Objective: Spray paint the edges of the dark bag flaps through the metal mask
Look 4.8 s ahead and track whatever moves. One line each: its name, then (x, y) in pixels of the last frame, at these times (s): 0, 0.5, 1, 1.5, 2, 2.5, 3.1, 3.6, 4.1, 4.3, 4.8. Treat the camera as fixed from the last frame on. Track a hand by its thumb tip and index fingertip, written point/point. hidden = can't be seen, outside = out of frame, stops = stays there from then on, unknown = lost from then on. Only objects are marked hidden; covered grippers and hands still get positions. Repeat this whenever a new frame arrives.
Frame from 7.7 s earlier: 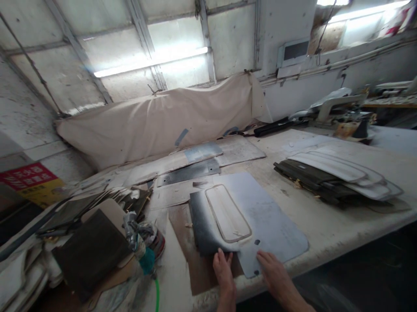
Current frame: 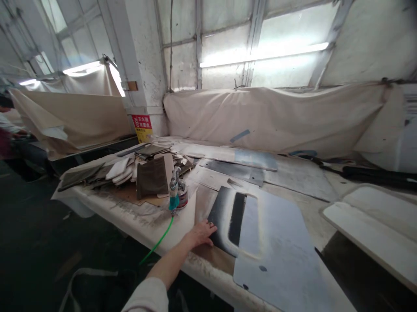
black mask sheet with white overspray: (223, 218) (224, 167) (231, 163) (228, 164) (227, 166) (230, 163) (228, 163) (228, 162) (226, 161) (232, 176) (226, 195)
dark bag with white flap: hidden (252, 221) (244, 214) (239, 215) (240, 215) (242, 213) (241, 214) (237, 210) (240, 214) stops
left hand: (213, 248)/(216, 234) (213, 159)/(211, 164) (221, 152)/(218, 156) (219, 157)/(217, 161) (218, 158)/(215, 162) (221, 154)/(219, 158) (218, 154)/(216, 159) (218, 154)/(216, 158) (216, 154)/(215, 158) (217, 178)/(221, 181) unknown

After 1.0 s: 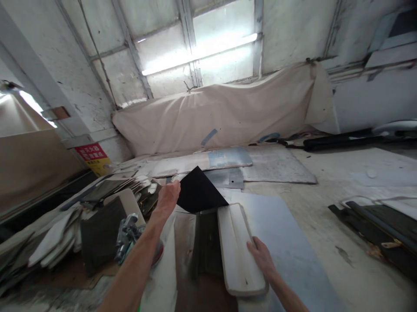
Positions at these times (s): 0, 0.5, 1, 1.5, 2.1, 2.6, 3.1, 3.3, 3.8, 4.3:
black mask sheet with white overspray: (197, 192) (195, 197) (194, 200) (197, 193) (194, 194) (195, 194) (192, 193) (202, 216) (206, 236) (208, 251)
dark bag with white flap: (233, 250) (228, 248) (229, 249) (229, 245) (230, 248) (223, 249) (228, 249) (231, 251) (231, 249) (231, 246)
left hand: (180, 183)/(178, 188) (178, 191)/(179, 196) (177, 193)/(177, 197) (180, 185)/(181, 190) (177, 188)/(177, 193) (176, 187)/(177, 191) (173, 188)/(175, 191) (181, 228)/(189, 228) unknown
right hand: (248, 240)/(246, 241) (245, 244)/(248, 248) (245, 247)/(251, 251) (247, 254)/(251, 262) (248, 256)/(254, 267) (215, 236)/(224, 221) (236, 234)/(239, 236) (239, 232)/(241, 236) unknown

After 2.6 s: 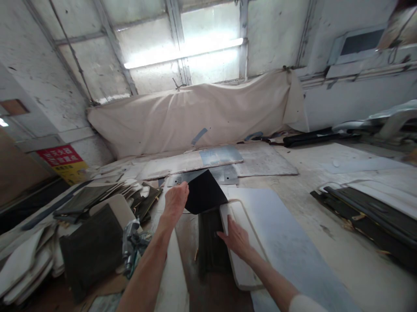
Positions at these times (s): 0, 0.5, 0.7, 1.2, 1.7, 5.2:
black mask sheet with white overspray: (204, 192) (201, 192) (216, 214) (216, 234) (217, 250) (215, 254)
dark bag with white flap: (235, 244) (238, 244) (240, 246) (241, 243) (242, 241) (239, 241)
left hand: (187, 187)/(186, 192) (184, 188)/(184, 192) (199, 228)/(205, 227) unknown
right hand: (224, 233)/(231, 217) (242, 228)/(245, 230) (244, 226)/(247, 229) unknown

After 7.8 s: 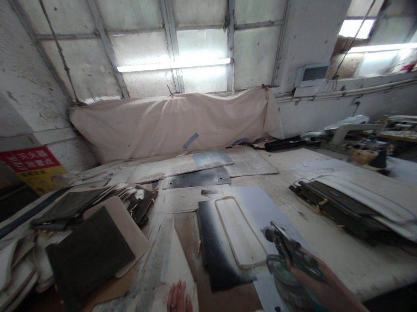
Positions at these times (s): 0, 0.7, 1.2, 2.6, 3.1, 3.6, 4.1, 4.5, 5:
metal spray gun with teal grip and green hose: (290, 264) (307, 289) (314, 305) outside outside outside outside outside outside
left hand: (186, 298)/(186, 286) (184, 300)/(181, 286) (185, 302)/(182, 287) (184, 308)/(182, 291) stops
right hand: (288, 263)/(284, 259) (306, 288)/(300, 284) outside/(308, 300) outside outside outside outside outside outside

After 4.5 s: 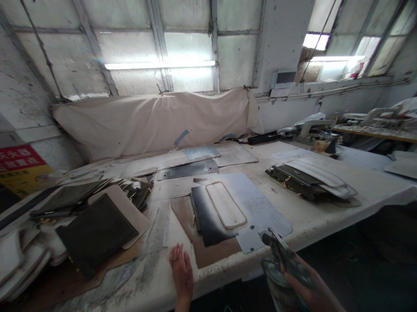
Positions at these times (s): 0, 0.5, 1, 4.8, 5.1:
metal spray gun with teal grip and green hose: (283, 267) (269, 277) (271, 278) (229, 188) (232, 191)
right hand: (283, 271)/(279, 265) (269, 283)/(263, 269) (272, 279)/(267, 266) (224, 179)/(224, 180) (227, 183)/(228, 184)

